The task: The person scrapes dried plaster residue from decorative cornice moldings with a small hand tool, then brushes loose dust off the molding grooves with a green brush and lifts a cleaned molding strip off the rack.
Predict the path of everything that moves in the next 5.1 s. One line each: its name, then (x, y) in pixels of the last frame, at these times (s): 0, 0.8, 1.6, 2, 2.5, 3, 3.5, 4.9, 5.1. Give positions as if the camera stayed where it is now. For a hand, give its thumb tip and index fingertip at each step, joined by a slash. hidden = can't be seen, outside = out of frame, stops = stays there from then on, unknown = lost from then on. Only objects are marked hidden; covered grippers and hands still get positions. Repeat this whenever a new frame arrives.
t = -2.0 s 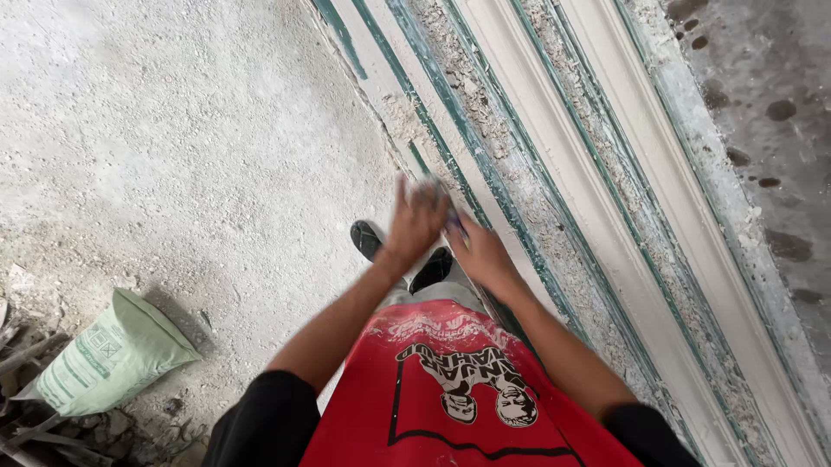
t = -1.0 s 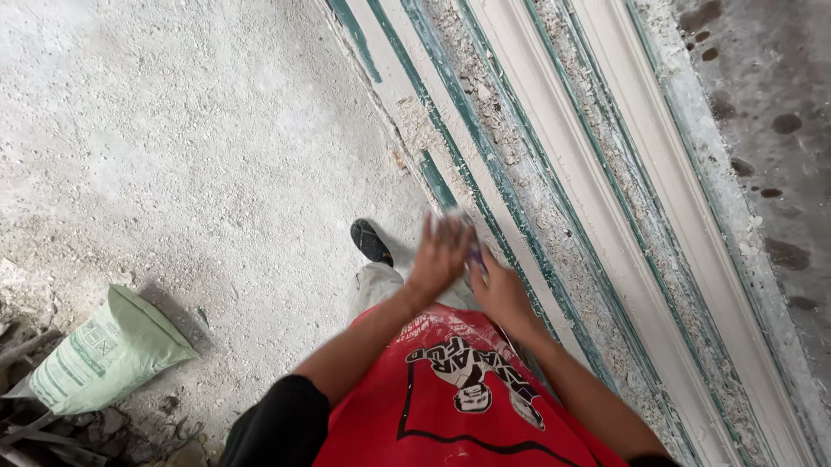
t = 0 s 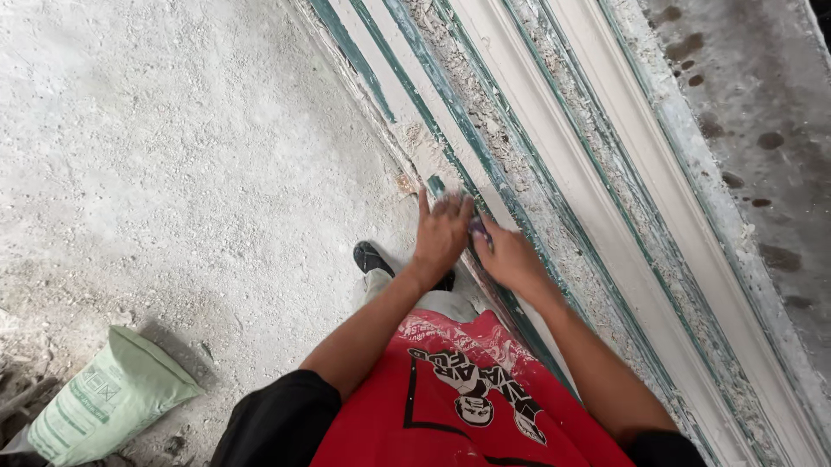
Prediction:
purple-handled metal scraper: (473, 223) (460, 228) (434, 168) (454, 208) (440, 197) (425, 196) (415, 157) outside outside
left hand: (466, 224)/(466, 200) (459, 228)/(460, 208) (431, 172)/(426, 150) (448, 200)/(448, 184) (445, 201)/(442, 174) (431, 192)/(432, 172) (415, 175)/(420, 153) (255, 24)/outside (237, 22)/(249, 27)
right hand: (477, 236)/(482, 218) (468, 250)/(477, 228) (440, 186)/(448, 169) (461, 226)/(465, 211) (449, 215)/(459, 198) (441, 217)/(447, 191) (432, 199)/(440, 179) (294, 51)/(309, 41) (260, 65)/(272, 57)

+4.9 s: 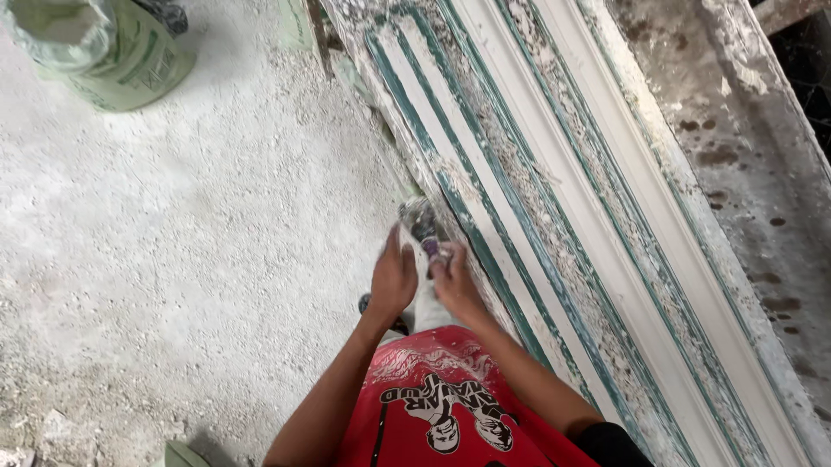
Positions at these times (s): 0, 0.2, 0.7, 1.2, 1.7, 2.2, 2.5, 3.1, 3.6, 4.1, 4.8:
purple-handled metal scraper: (427, 237) (393, 224) (384, 147) (373, 42) (448, 2) (482, 59) (491, 19) outside outside stops
green hand brush: hidden hidden hidden hidden hidden hidden hidden hidden outside outside (462, 52)
left hand: (410, 247)/(398, 218) (387, 233)/(389, 228) (385, 165)/(383, 162) (366, 71)/(365, 58) (432, 27)/(436, 20) (462, 70)/(461, 74) (460, 33)/(472, 30) outside outside outside (456, 48)/(441, 55)
right hand: (435, 263)/(443, 248) (402, 271)/(405, 254) (414, 219)/(408, 217) (439, 159)/(432, 171) (452, 144)/(445, 149) (439, 172)/(421, 178) (442, 161)/(442, 161) (490, 149)/(480, 151) (792, 123)/(798, 122) outside (542, 238)/(540, 236)

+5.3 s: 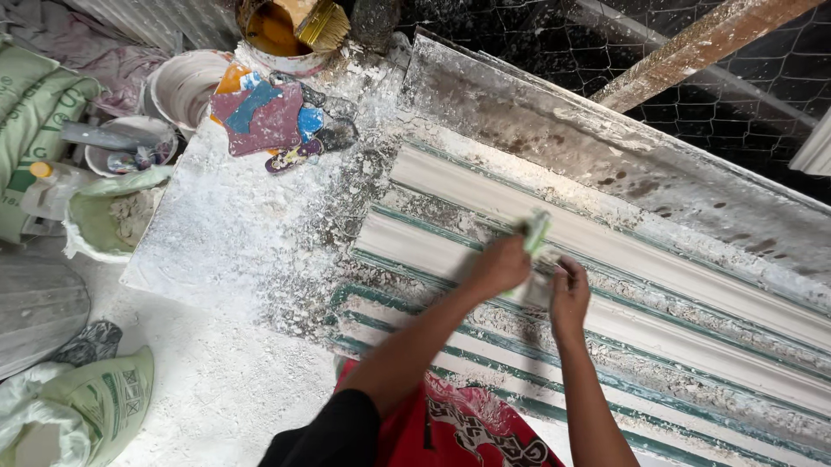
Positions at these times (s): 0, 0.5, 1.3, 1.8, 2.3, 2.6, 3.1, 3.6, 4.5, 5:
green hand brush: (534, 239) (550, 288) (437, 142) (560, 171) (685, 241) (479, 157) (622, 214) (617, 298) (319, 222) (438, 271)
left hand: (520, 262)/(512, 252) (542, 284)/(538, 276) (440, 143)/(440, 139) (545, 189)/(546, 183) (665, 244)/(675, 221) (505, 159)/(501, 172) (626, 220)/(624, 199) (616, 292)/(606, 265) (364, 226)/(341, 196) (424, 292)/(416, 260)
right hand: (559, 272)/(561, 261) (570, 281)/(574, 272) (584, 280)/(602, 270) (614, 288)/(630, 275) (679, 317)/(695, 303) (668, 314)/(680, 299) (675, 321)/(692, 308) (687, 320)/(690, 299) (645, 355)/(637, 359) (605, 378)/(609, 377)

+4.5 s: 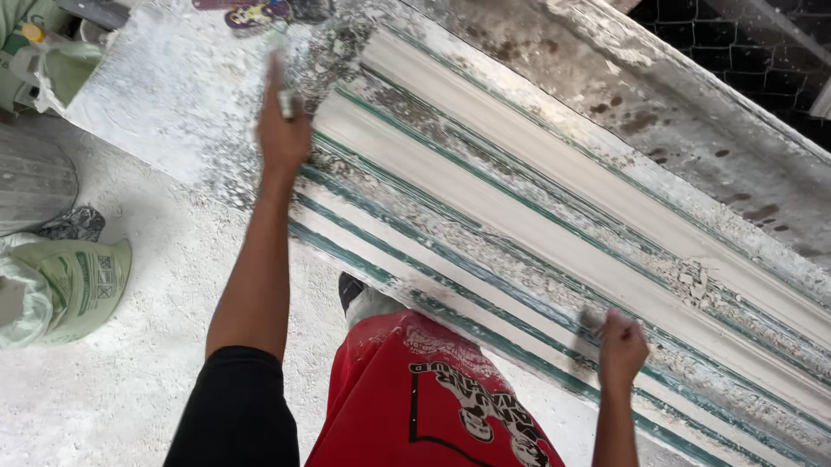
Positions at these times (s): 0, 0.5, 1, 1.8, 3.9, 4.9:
green hand brush: (286, 93) (403, 177) (462, 293) (257, 172) (489, 228) (683, 318)
left hand: (330, 101)/(311, 67) (385, 187)/(386, 160) (439, 298)/(462, 261) (268, 189)/(278, 163) (481, 242)/(482, 234) (684, 314)/(670, 273)
right hand: (615, 309)/(608, 316) (566, 323)/(572, 326) (532, 366)/(532, 369) (524, 395)/(526, 393) (694, 398)/(701, 388) (702, 397)/(713, 391)

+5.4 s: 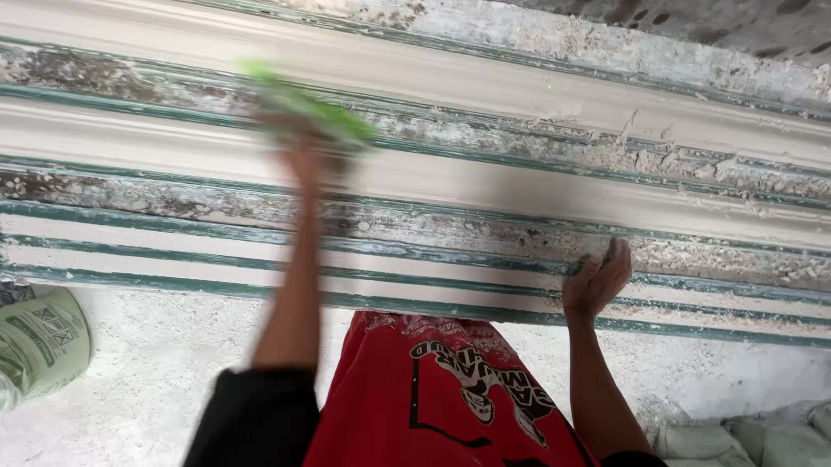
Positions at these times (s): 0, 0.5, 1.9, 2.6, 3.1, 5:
green hand brush: (309, 114) (290, 20) (498, 24) (492, 68) (611, 96) (383, 252)
left hand: (328, 99)/(313, 78) (270, 17)/outside outside/(511, 13) (513, 38)/(522, 51) (599, 110)/(577, 65) (374, 257)/(338, 220)
right hand: (599, 257)/(618, 238) (600, 248)/(617, 234) (751, 169)/(771, 142) (748, 174)/(776, 150) (809, 194)/(818, 183) (703, 314)/(715, 298)

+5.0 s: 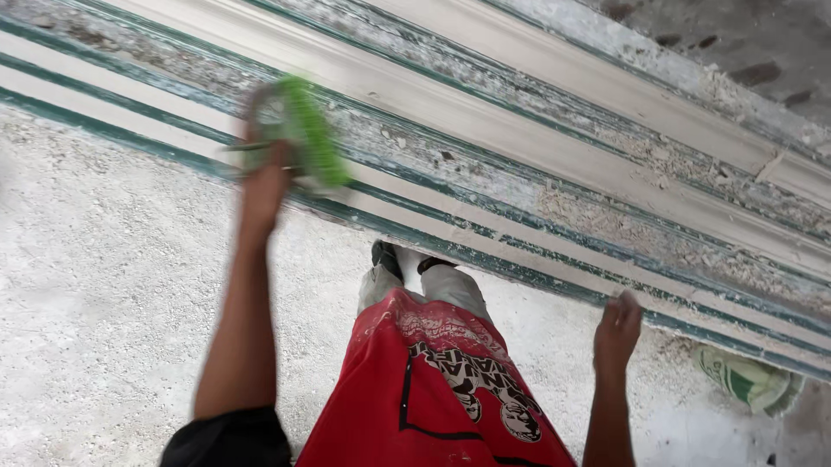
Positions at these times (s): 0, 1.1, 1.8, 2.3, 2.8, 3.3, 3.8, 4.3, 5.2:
green hand brush: (293, 136) (565, 295) (635, 297) (471, 191) (516, 180) (631, 254) (695, 222) (614, 149) (678, 191)
left hand: (280, 128)/(253, 91) (551, 321)/(561, 277) (621, 319)/(626, 276) (500, 164)/(472, 142) (509, 199)/(509, 157) (609, 256)/(607, 218) (678, 230)/(673, 184) (629, 161)/(592, 111) (648, 188)/(643, 155)
right hand: (612, 298)/(626, 290) (569, 301)/(531, 282) (621, 314)/(595, 296) (642, 295)/(637, 288) (649, 264)/(660, 246) (676, 259)/(692, 244) (699, 246)/(716, 229) (726, 218)/(741, 203) (732, 217)/(745, 206)

